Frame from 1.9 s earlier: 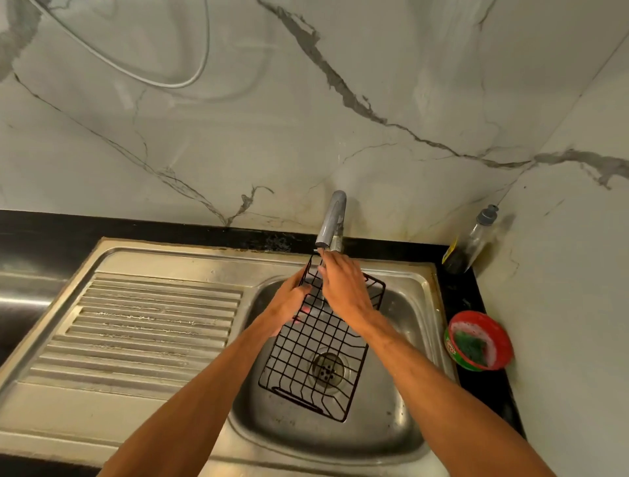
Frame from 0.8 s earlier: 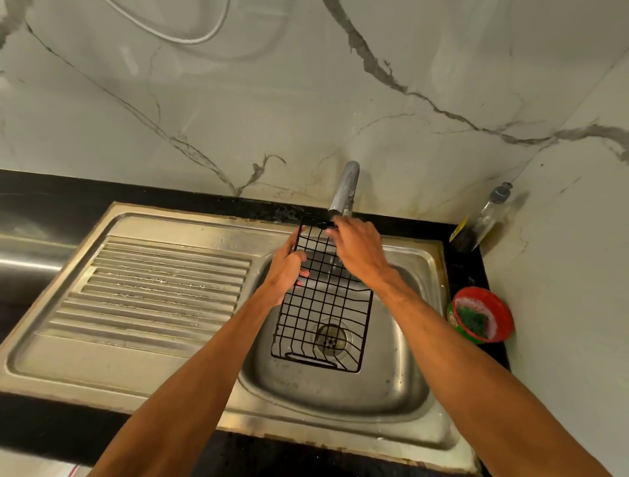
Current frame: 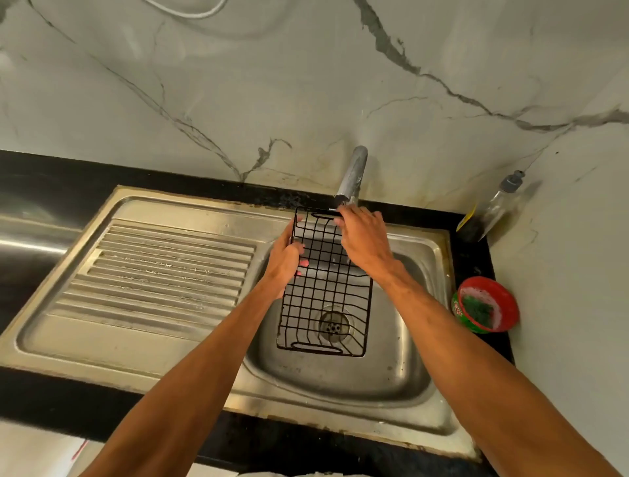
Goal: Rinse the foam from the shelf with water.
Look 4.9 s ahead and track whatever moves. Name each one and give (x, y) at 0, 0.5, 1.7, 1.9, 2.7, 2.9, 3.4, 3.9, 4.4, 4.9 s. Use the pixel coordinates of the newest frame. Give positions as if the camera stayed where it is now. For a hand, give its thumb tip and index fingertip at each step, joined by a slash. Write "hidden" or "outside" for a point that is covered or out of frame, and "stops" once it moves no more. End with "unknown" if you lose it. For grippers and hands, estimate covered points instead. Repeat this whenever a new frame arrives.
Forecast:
black wire shelf basket: (326, 283) (331, 280) (331, 261) (330, 263) (327, 263) (326, 263) (328, 266) (323, 259) (322, 256) (338, 255)
left hand: (297, 245)/(297, 217) (297, 242)/(295, 216) (303, 234)/(316, 240) (311, 237)/(318, 234) (312, 231)/(325, 232) (311, 230)/(327, 233) (323, 230)/(332, 238) (295, 227)/(311, 230) (268, 238)/(272, 246) (317, 247)/(305, 245)
right hand: (338, 223)/(337, 212) (334, 217)/(339, 202) (351, 254)/(348, 228) (339, 260)/(345, 244) (340, 237)/(339, 215) (327, 230)/(330, 207) (335, 232)/(341, 209) (355, 256)/(350, 239) (362, 235)/(361, 255) (371, 225)/(388, 215)

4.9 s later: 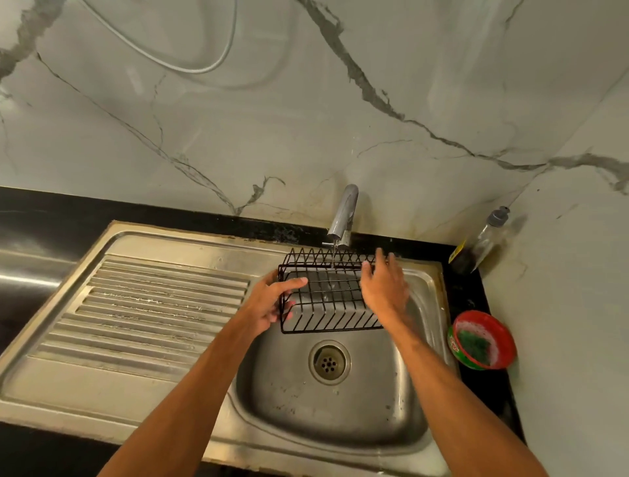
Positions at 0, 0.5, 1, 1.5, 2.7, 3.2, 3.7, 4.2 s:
left hand: (310, 285)/(298, 281) (315, 290)/(288, 269) (305, 290)/(283, 277) (300, 291)/(282, 282) (299, 284)/(291, 304) (304, 286)/(279, 279) (309, 279)/(283, 281) (305, 275)/(284, 284)
right hand: (364, 260)/(381, 249) (309, 272)/(305, 251) (303, 293)/(300, 268) (321, 279)/(326, 256) (371, 259)/(385, 251) (360, 260)/(380, 262) (350, 250)/(375, 234) (317, 266)/(318, 246)

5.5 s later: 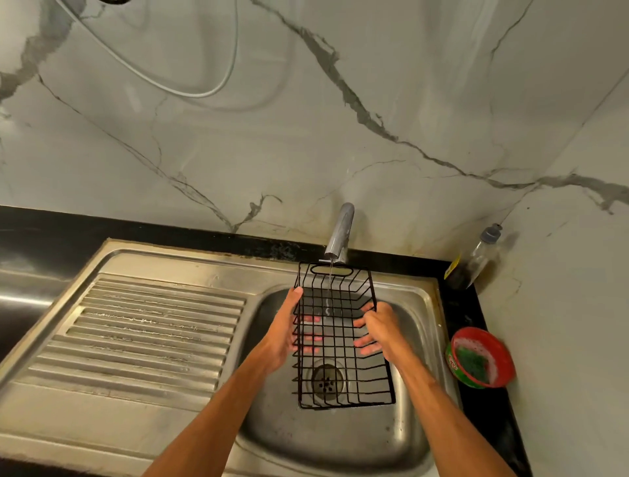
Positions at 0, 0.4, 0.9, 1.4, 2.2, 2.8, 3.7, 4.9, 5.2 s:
black wire shelf basket: (340, 336) (352, 356) (347, 329) (327, 308) (291, 282) (295, 300) (306, 294) (300, 306) (310, 337)
left hand: (304, 287)/(314, 299) (317, 298)/(301, 295) (303, 287)/(293, 283) (289, 278)/(268, 268) (251, 286)/(230, 285) (244, 278)/(251, 286) (260, 300)/(246, 277) (261, 330)/(252, 311) (266, 340)/(253, 308)
right hand: (366, 316)/(362, 310) (324, 312)/(338, 278) (306, 316)/(304, 288) (300, 319)/(302, 286) (348, 298)/(363, 284) (346, 314)/(340, 298) (320, 310)/(323, 316) (372, 297)/(378, 295) (389, 289)/(380, 294)

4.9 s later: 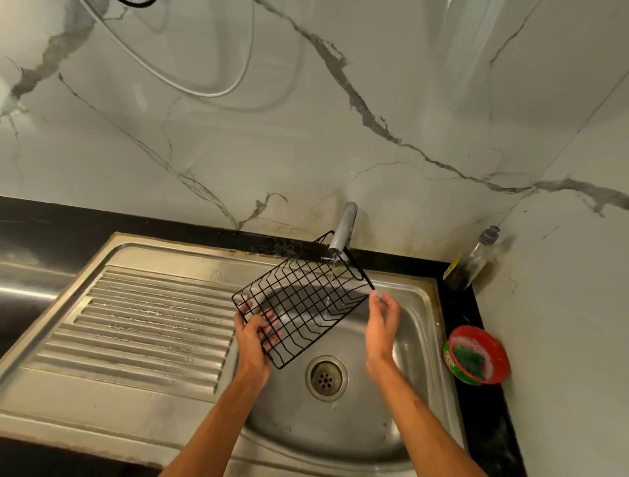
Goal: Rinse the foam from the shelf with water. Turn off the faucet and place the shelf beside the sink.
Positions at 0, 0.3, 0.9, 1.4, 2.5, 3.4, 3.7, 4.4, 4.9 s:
black wire shelf basket: (303, 301) (312, 331) (337, 343) (329, 352) (307, 340) (295, 329) (297, 325) (277, 332) (175, 325)
left hand: (264, 323)/(256, 305) (269, 333)/(257, 301) (298, 328)/(313, 290) (278, 306)/(280, 288) (309, 335)/(273, 311) (289, 327)/(262, 298) (293, 326)/(271, 294) (264, 329)/(240, 302) (161, 314)/(152, 275)
right hand: (373, 293)/(378, 292) (390, 287)/(381, 291) (368, 317)/(366, 313) (346, 360)/(346, 329) (354, 309)/(357, 300) (327, 260)/(332, 249) (339, 255)/(341, 253) (297, 312)/(316, 290) (193, 301)/(228, 280)

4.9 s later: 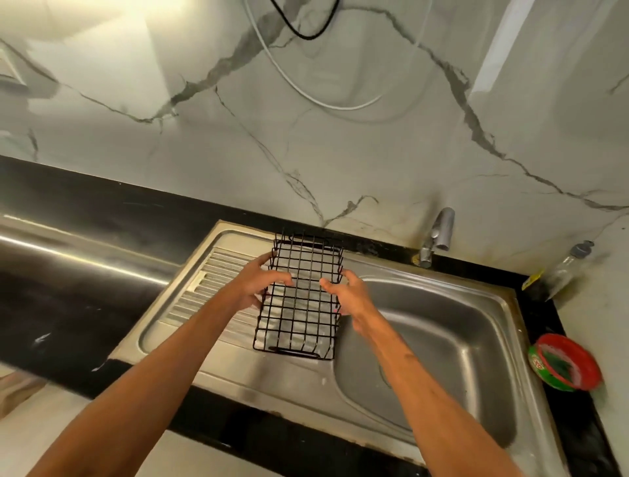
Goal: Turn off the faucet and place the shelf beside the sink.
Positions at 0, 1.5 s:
black wire shelf basket: (300, 297) (255, 291)
left hand: (295, 285)/(277, 254) (259, 275)/(241, 249)
right hand: (320, 278)/(339, 265) (291, 279)/(302, 275)

